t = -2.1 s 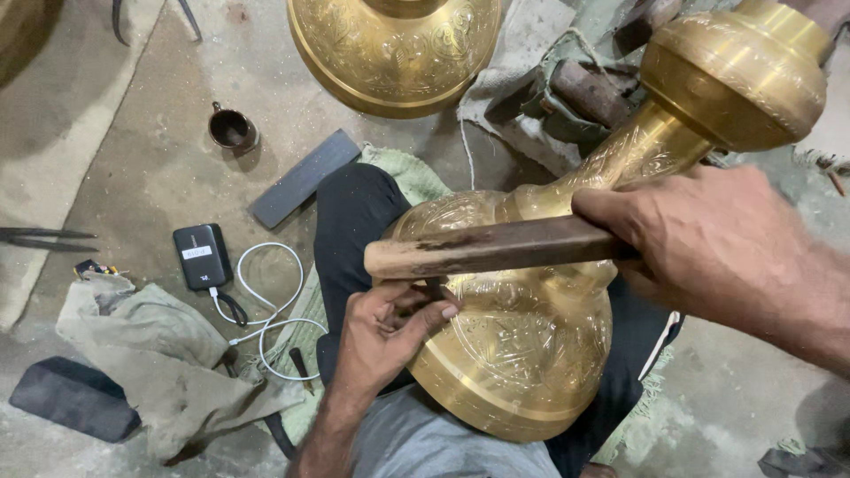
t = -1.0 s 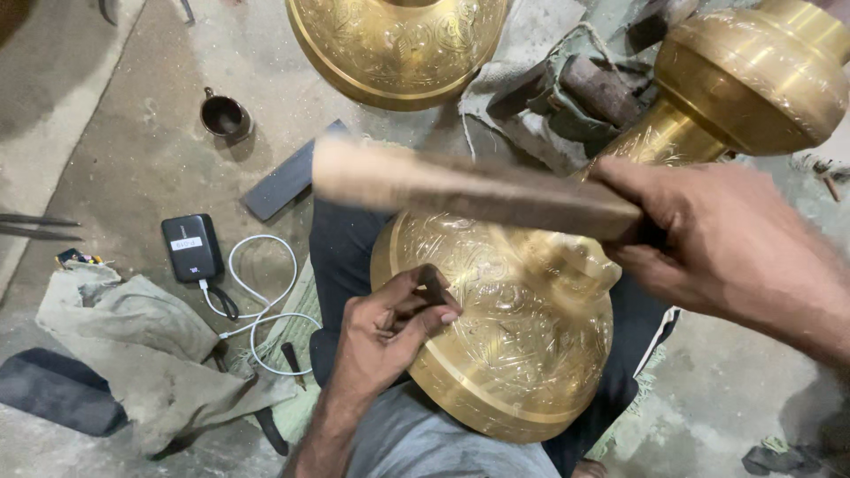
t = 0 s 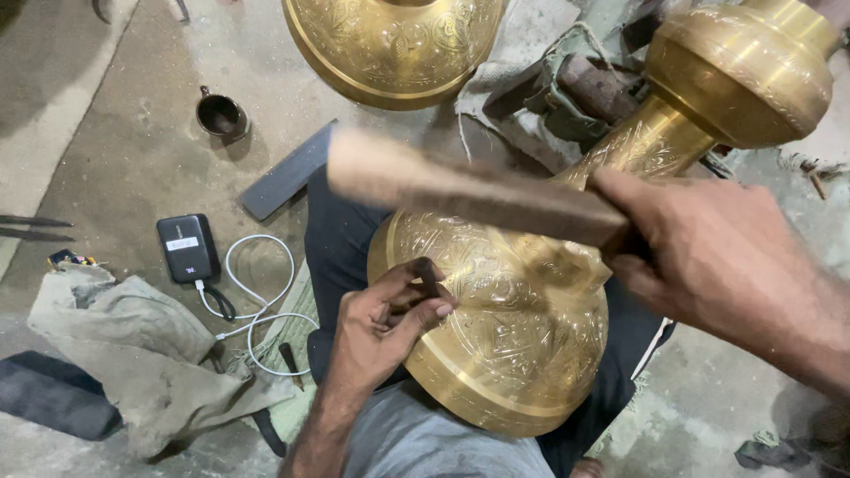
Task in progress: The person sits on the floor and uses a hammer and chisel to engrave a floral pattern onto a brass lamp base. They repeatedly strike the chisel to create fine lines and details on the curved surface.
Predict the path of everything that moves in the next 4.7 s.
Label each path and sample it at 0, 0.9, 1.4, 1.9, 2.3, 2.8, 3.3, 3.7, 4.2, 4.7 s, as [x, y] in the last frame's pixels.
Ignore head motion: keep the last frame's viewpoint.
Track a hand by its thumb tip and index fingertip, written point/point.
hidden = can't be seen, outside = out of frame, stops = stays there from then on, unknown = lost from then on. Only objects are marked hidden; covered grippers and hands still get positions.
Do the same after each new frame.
flat wooden mallet stick: [518, 203] [476, 209] [574, 229] [565, 235] [561, 257] [575, 279] [540, 265] [551, 256] [518, 204] [565, 286]
small steel chisel: [437, 285] [430, 289] [454, 300] [450, 289] [448, 289] [448, 283] [448, 292] [451, 298] [446, 291] [451, 304]
left hand: [436, 304]/[435, 275] [434, 313]/[427, 278] [447, 314]/[463, 283] [442, 314]/[452, 275] [439, 304]/[453, 292] [442, 305]/[447, 263] [445, 306]/[454, 284] [439, 315]/[454, 280] [444, 310]/[450, 282] [441, 315]/[459, 301]
right hand: [629, 247]/[632, 228] [610, 242]/[611, 224] [626, 324]/[647, 248] [607, 314]/[607, 288] [644, 319]/[639, 290] [649, 323]/[653, 292] [614, 299]/[603, 277] [627, 308]/[621, 278] [628, 283]/[624, 272] [611, 297]/[618, 280]

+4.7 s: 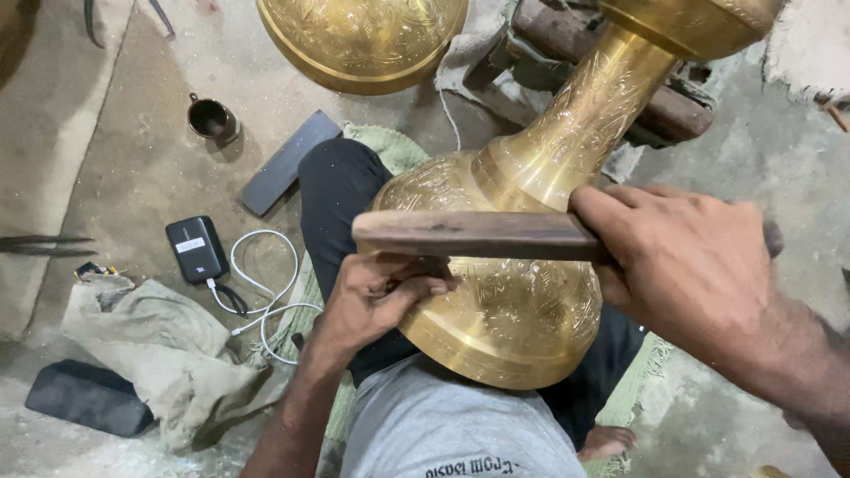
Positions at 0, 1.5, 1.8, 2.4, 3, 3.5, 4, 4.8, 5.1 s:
flat wooden mallet stick: [551, 236] [585, 247] [558, 239] [568, 202] [569, 275] [584, 259] [558, 298] [555, 302] [570, 294]
small steel chisel: [440, 268] [435, 270] [440, 273] [445, 281] [441, 279] [458, 291] hidden hidden [451, 296]
left hand: [431, 280]/[446, 264] [441, 289]/[452, 261] [431, 286]/[439, 261] [446, 296]/[461, 283] [434, 290]/[451, 281] [455, 300]/[472, 279] [443, 305]/[457, 295] [432, 315]/[452, 291] [455, 309]/[462, 303]
right hand: [598, 241]/[603, 223] [665, 289]/[674, 269] [644, 276]/[640, 241] [624, 277]/[631, 253] [657, 311]/[641, 271] [634, 337]/[617, 247] [642, 338]/[615, 277] [651, 347]/[615, 270] [651, 334]/[620, 276]

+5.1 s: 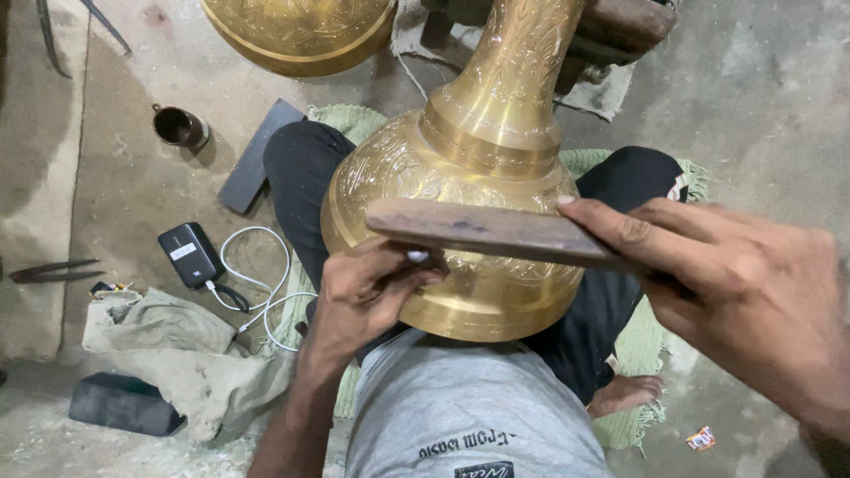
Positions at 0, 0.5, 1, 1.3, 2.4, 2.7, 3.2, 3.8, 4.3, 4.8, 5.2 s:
flat wooden mallet stick: [538, 236] [514, 263] [546, 240] [591, 234] [599, 227] [611, 232] [630, 275] [611, 247] [661, 275] [707, 292] [612, 258]
small steel chisel: [421, 259] [424, 260] [428, 261] [477, 268] [480, 266] [526, 276] [537, 273] [550, 270] [555, 274] [555, 275] [567, 274]
left hand: [428, 272]/[432, 265] [424, 281]/[434, 253] [434, 279]/[443, 264] [473, 289]/[480, 248] [497, 276]/[503, 256] [512, 290]/[534, 262] [493, 290]/[519, 260] [532, 293]/[552, 262] [517, 295]/[557, 263] [514, 291]/[557, 260] [536, 294]/[569, 261]
right hand: [631, 266]/[583, 208] [649, 295]/[581, 216] [652, 281]/[596, 206] [660, 298]/[668, 258] [681, 279]/[683, 254] [676, 285]/[679, 259] [708, 294]/[709, 272] [662, 293]/[669, 263] [650, 307]/[651, 294] [697, 313]/[688, 292] [654, 305]/[655, 279]

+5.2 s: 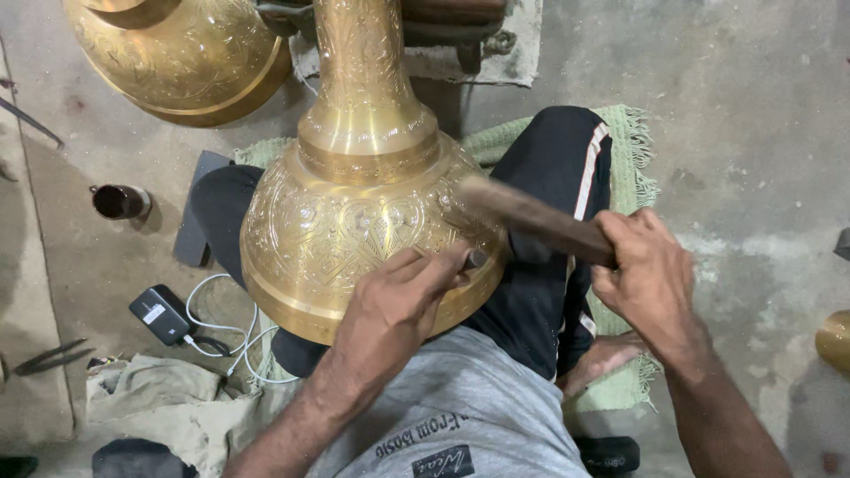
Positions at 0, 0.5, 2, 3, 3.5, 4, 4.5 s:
flat wooden mallet stick: [551, 226] [640, 242] [552, 224] [556, 220] [696, 250] [539, 226] [526, 213]
small steel chisel: [471, 260] [470, 259] [491, 248] [201, 204] [168, 279] [394, 271] [395, 274]
left hand: [450, 286]/[467, 248] [444, 284]/[466, 248] [468, 266]/[490, 237] [236, 212]/[221, 198] [184, 263]/[166, 255] [410, 281]/[404, 255] [405, 278]/[399, 264]
right hand: [602, 263]/[596, 237] [627, 268]/[619, 251] [593, 267]/[593, 235] [603, 265]/[594, 240] [547, 274]/[556, 262] [561, 287]/[570, 253] [593, 235]/[596, 217]

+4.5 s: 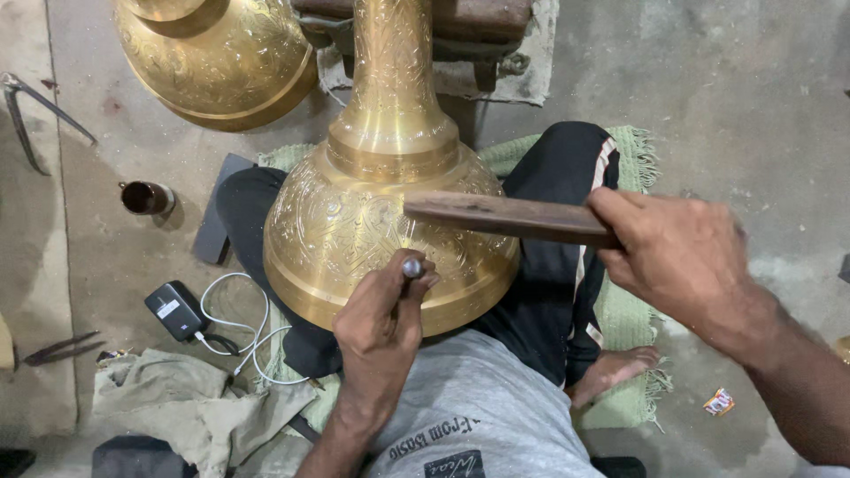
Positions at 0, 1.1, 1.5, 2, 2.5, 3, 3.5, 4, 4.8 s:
flat wooden mallet stick: [538, 220] [518, 231] [499, 253] [504, 257] [500, 257] [507, 254] [517, 245] [554, 236] [479, 243]
small steel chisel: [413, 270] [407, 270] hidden hidden hidden hidden [393, 265] [408, 266] hidden
left hand: [422, 274]/[417, 259] [423, 274]/[414, 267] [418, 285]/[411, 272] [417, 291]/[415, 284] [413, 286]/[413, 272] [425, 282]/[419, 277] [412, 271]/[410, 257] [417, 275]/[408, 251] [396, 293]/[401, 277]
right hand: [602, 243]/[606, 225] [593, 237]/[584, 218] [567, 229]/[573, 223] [582, 253]/[577, 236] [587, 245]/[575, 231] [596, 252]/[581, 229] [598, 263]/[586, 228] [622, 270]/[614, 240] [573, 231]/[558, 213]

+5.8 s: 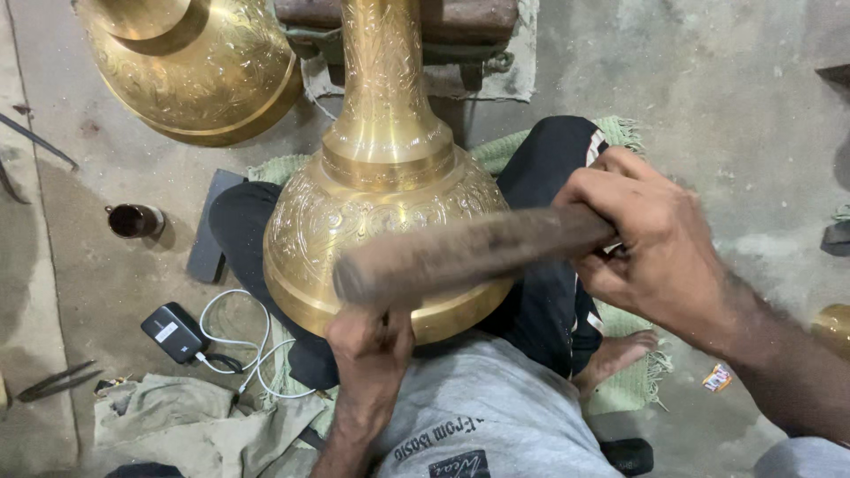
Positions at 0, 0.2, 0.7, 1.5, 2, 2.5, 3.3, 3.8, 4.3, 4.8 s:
flat wooden mallet stick: [485, 251] [482, 248] [501, 229] [499, 225] [541, 281] [577, 267] [548, 269] [643, 260] [562, 279] [542, 296]
small steel chisel: hidden hidden [391, 283] [360, 265] [456, 263] [459, 264] [448, 272] [453, 270] [456, 274] hidden
left hand: [401, 306]/[400, 275] [407, 299]/[398, 292] [404, 287]/[404, 271] [383, 278]/[383, 257] [434, 284]/[457, 251] [428, 286]/[461, 254] [434, 300]/[451, 260] [427, 293]/[449, 262] [430, 293]/[451, 271] [420, 295]/[453, 258]
right hand: [588, 226]/[572, 216] [579, 226]/[565, 210] [599, 228]/[580, 201] [580, 231]/[574, 212] [557, 336]/[574, 319] [599, 319]/[613, 300] [567, 330]/[572, 300] [571, 335]/[572, 312] [568, 329]/[577, 319] [583, 326]/[583, 306]

